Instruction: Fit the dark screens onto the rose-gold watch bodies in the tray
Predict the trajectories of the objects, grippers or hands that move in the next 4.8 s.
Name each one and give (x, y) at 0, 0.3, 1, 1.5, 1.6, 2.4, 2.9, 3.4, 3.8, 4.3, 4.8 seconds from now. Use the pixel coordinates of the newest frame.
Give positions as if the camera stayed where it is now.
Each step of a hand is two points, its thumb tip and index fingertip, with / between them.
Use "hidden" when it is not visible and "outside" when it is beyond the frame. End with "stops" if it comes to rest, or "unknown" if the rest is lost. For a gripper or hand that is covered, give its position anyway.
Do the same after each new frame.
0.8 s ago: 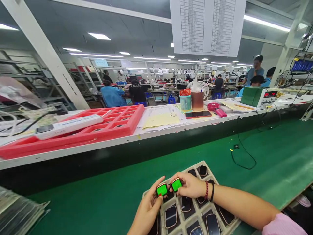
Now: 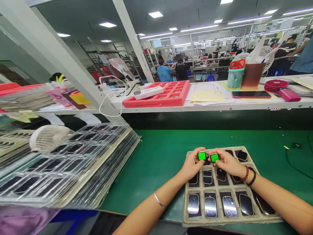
rose-gold smartwatch: (202, 156) (203, 156) (201, 157) (201, 156) (201, 155) (199, 149) (203, 156) (204, 157) (204, 158) (204, 157) (201, 159)
rose-gold smartwatch: (214, 157) (215, 157) (214, 158) (214, 157) (214, 154) (217, 147) (217, 155) (217, 157) stops
left hand: (204, 162)/(206, 149) (205, 160)/(207, 150) (203, 162)/(206, 152) (204, 162)/(205, 151) (204, 161)/(203, 148) (202, 153)/(203, 148) (206, 162)/(207, 152) (206, 162)/(208, 152) (206, 163)/(209, 153) (207, 164)/(209, 153) (206, 159)/(208, 156)
right hand: (216, 164)/(209, 156) (216, 162)/(210, 156) (217, 164)/(208, 156) (214, 164)/(208, 152) (214, 162)/(209, 147) (219, 150)/(214, 147) (215, 161)/(212, 153) (215, 162)/(212, 156) (215, 163)/(211, 156) (215, 164)/(210, 156) (214, 161)/(209, 157)

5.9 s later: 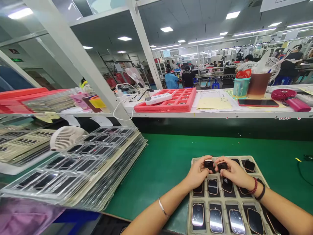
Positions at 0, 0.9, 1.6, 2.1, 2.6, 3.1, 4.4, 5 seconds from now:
rose-gold smartwatch: (209, 164) (208, 164) (214, 223) outside (212, 163) (209, 161) (206, 158) (207, 161)
rose-gold smartwatch: (223, 166) (222, 164) (223, 164) (225, 160) outside outside (221, 159) (221, 161)
left hand: (209, 173)/(213, 158) (210, 173)/(212, 158) outside/(228, 195) outside/(249, 208) (214, 171)/(213, 158) (212, 166)/(211, 154) (209, 167)/(209, 154) (210, 162)/(211, 158)
right hand: (221, 172)/(216, 164) (221, 172)/(215, 163) (220, 169)/(216, 160) (229, 153)/(219, 150) unknown

